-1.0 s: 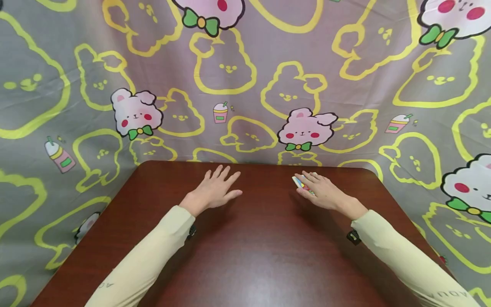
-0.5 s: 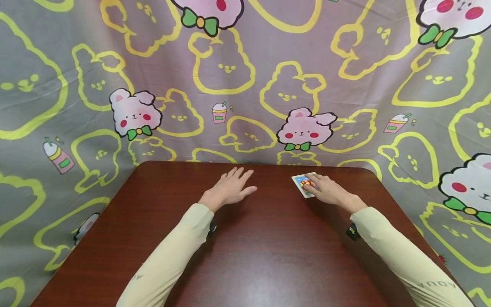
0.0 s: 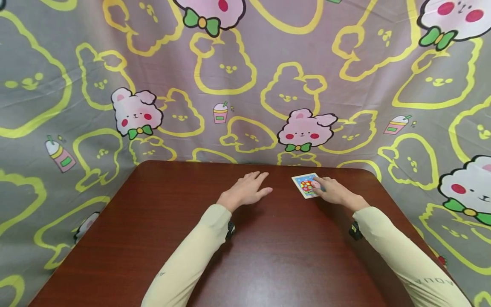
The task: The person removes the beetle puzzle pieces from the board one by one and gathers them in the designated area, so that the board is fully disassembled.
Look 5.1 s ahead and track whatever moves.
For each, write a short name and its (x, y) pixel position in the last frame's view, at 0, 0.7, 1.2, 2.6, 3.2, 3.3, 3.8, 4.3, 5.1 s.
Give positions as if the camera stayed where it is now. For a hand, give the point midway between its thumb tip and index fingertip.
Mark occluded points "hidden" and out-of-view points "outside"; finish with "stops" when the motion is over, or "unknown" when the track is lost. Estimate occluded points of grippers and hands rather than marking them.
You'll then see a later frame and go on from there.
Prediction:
white-framed beetle puzzle board: (308, 186) (310, 185) (307, 188) (294, 196) (286, 200) (284, 200) (273, 204) (260, 210) (259, 212)
blue corner puzzle piece with red patch: hidden (301, 180) (298, 183) (284, 191) (278, 194) (276, 194) (264, 198) (251, 203) (248, 205)
blue edge puzzle piece: hidden (308, 179) (305, 182) (292, 189) (285, 193) (284, 193) (273, 197) (260, 202) (257, 204)
light blue corner puzzle piece: hidden (315, 178) (312, 180) (299, 189) (293, 192) (291, 192) (281, 197) (268, 202) hidden
red spotted puzzle piece: hidden hidden hidden hidden hidden hidden (264, 204) (251, 211) (249, 213)
left hand: (269, 181) (277, 188) (283, 191) (282, 199) (276, 204) (274, 204) (262, 204) (248, 211) unknown
right hand: (313, 184) (318, 192) (316, 196) (304, 201) (297, 205) (295, 206) (285, 209) (274, 218) (262, 210)

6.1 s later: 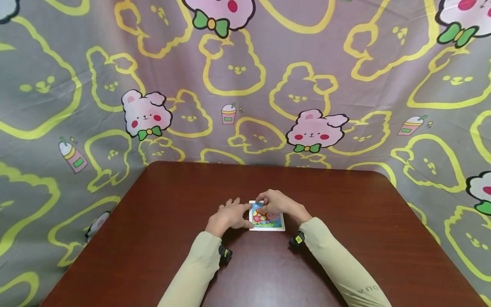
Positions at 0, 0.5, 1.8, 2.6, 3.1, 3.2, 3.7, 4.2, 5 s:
blue corner puzzle piece with red patch: (257, 207) (257, 207) (256, 207) (257, 206) (256, 205) (256, 205) (265, 199) (283, 200) (306, 202)
right hand: (257, 208) (257, 209) (256, 209) (257, 208) (255, 204) (255, 205) (264, 200) (282, 201) (306, 202)

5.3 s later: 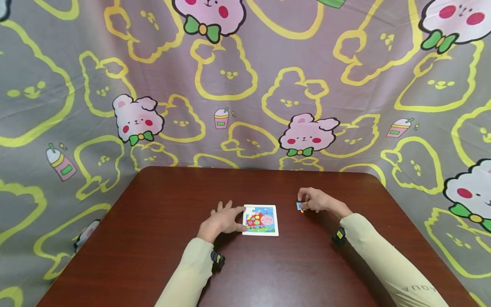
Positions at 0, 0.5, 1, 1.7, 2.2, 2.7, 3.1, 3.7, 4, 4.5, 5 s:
right hand: (300, 205) (290, 199) (271, 206) (259, 214) (259, 216) (259, 216) (259, 214) (259, 214) (258, 212) (256, 209) (261, 210)

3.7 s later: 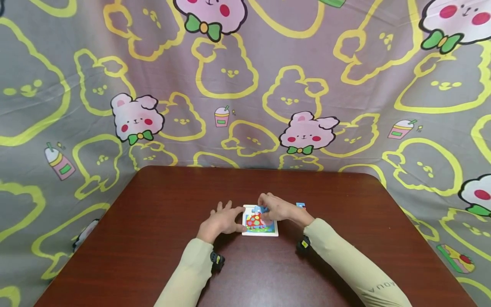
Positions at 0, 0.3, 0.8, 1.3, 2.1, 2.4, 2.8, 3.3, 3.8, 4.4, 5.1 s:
blue edge puzzle piece: (260, 209) (259, 207) (258, 203) (262, 206) (287, 192) (297, 190) (306, 196) (315, 204) stops
right hand: (260, 212) (259, 210) (257, 208) (262, 209) (288, 191) (299, 189) (308, 194) (317, 202) (319, 203) (291, 201) (270, 205)

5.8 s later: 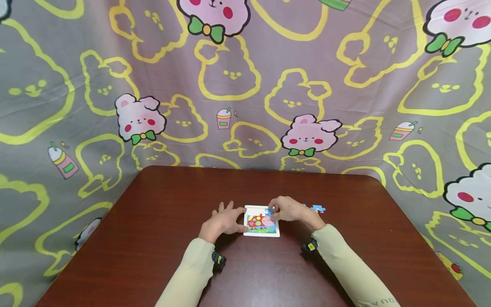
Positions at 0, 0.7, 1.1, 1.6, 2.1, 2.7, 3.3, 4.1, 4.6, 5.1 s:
light blue corner puzzle piece: (270, 211) (269, 210) (268, 210) (276, 202) (304, 197) (327, 203) (335, 207) (337, 211) stops
right hand: (269, 215) (269, 213) (267, 211) (276, 203) (305, 198) (328, 202) (335, 206) (324, 204) (301, 204) (282, 206)

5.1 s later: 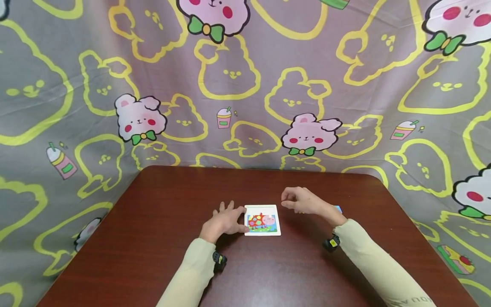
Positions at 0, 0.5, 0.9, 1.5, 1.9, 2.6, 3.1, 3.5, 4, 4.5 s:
red spotted puzzle piece: (253, 219) (253, 219) (253, 219) (254, 219) (253, 218) (255, 219) (266, 215) (283, 215) (299, 214) (305, 218)
right hand: (282, 205) (266, 209) (256, 216) (255, 221) (255, 219) (257, 222) (267, 215) (285, 215) (301, 215) (306, 216)

